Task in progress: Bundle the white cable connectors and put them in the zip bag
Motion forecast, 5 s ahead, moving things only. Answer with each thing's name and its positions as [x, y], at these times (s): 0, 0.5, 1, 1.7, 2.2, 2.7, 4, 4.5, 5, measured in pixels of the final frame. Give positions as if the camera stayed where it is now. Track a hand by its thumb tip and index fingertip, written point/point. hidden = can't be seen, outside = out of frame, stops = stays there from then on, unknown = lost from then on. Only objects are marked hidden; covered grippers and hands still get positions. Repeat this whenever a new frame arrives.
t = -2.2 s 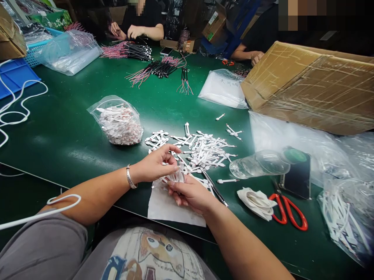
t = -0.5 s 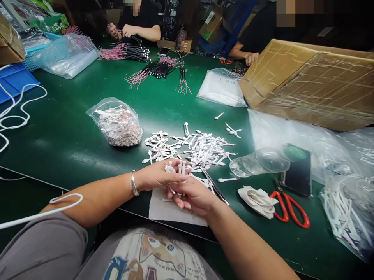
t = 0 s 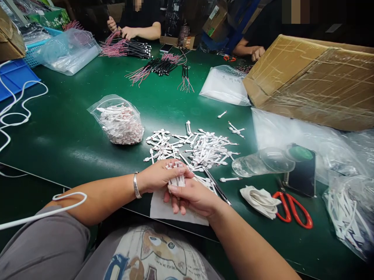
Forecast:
bundle of white cable connectors: [176, 174] [169, 163] [170, 163] [172, 171] [175, 170] [171, 167] stops
left hand: [187, 168]/[189, 174] [175, 149]/[176, 149] [176, 150]/[177, 149] [181, 159]/[184, 159] [180, 157]/[183, 156] [176, 153]/[179, 151] [177, 154]/[180, 151] [175, 153]/[179, 150] [178, 155]/[184, 153]
right hand: [169, 188]/[167, 195] [178, 168]/[178, 177] [182, 165]/[181, 174] [180, 167]/[183, 158] [201, 159]/[187, 160] [184, 164]/[182, 173] [179, 167]/[184, 174] [180, 166]/[182, 175] [175, 170]/[179, 179]

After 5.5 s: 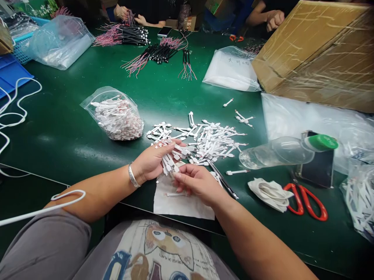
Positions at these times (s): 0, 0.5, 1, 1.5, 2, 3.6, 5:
right hand: [174, 172]/[176, 178] [178, 166]/[180, 174] [177, 167]/[179, 173] [181, 163]/[182, 169] [176, 167]/[176, 168] [172, 173]/[174, 178] unknown

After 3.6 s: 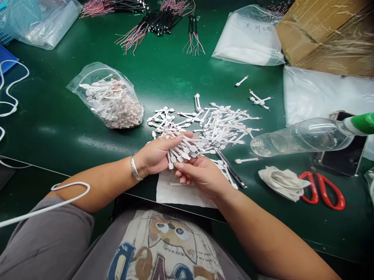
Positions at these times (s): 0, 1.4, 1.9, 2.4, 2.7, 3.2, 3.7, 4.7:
bundle of white cable connectors: [181, 150] [179, 147] [179, 145] [179, 144] [188, 161] [193, 170] [203, 162] [202, 150]
left hand: [183, 136]/[193, 136] [181, 134]/[191, 131] [183, 134]/[190, 133] [183, 131]/[190, 132] [194, 160]/[211, 156] [204, 209]/[210, 135] [207, 185]/[217, 139] [203, 173]/[196, 119]

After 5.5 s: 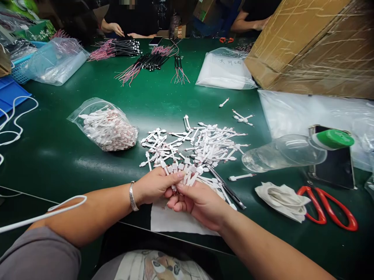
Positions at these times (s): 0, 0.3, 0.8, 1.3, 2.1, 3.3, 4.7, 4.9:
left hand: [184, 173]/[177, 189] [182, 172]/[176, 186] [182, 171]/[176, 185] [184, 172]/[176, 187] [182, 171]/[182, 173] [184, 172]/[183, 176] [184, 176]/[185, 174] [184, 172]/[184, 177]

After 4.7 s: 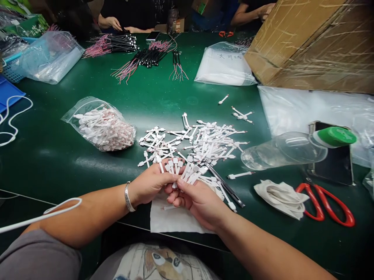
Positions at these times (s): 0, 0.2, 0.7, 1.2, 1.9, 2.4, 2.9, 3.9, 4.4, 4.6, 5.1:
bundle of white cable connectors: [180, 170] [180, 170] [180, 171] [179, 171] [159, 162] [166, 166] [162, 163] [171, 167] [174, 168] [173, 166] [169, 162]
small bunch of white cable connectors: hidden hidden hidden hidden [200, 171] [210, 170] [292, 193] hidden hidden hidden hidden
left hand: [183, 176]/[183, 174] [182, 171]/[183, 177] [181, 169]/[178, 179] [178, 168]/[184, 169] [171, 159]/[176, 159] [179, 170]/[184, 169] [176, 166]/[174, 159] [190, 172]/[180, 171] [194, 175]/[185, 175] unknown
right hand: [176, 178]/[168, 185] [176, 178]/[168, 183] [175, 178]/[167, 185] [176, 176]/[169, 179] [184, 170]/[174, 172] [189, 168]/[178, 166] [264, 179]/[237, 165] unknown

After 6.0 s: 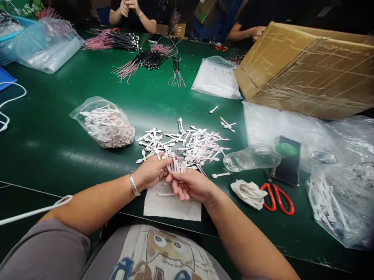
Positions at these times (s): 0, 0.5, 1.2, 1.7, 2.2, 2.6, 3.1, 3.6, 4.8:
left hand: [176, 159]/[178, 160] [176, 158]/[175, 157] [177, 164]/[179, 161] [182, 169]/[180, 164] [180, 167]/[178, 163] [183, 171]/[177, 163] [181, 169]/[176, 162] [182, 168]/[179, 163] [188, 174]/[182, 177]
right hand: [172, 172]/[168, 180] [171, 175]/[163, 180] [173, 174]/[166, 183] [169, 180]/[163, 187] [171, 177]/[163, 185] [166, 180]/[165, 193] [166, 179]/[165, 191] [167, 178]/[164, 188] [189, 169]/[187, 157]

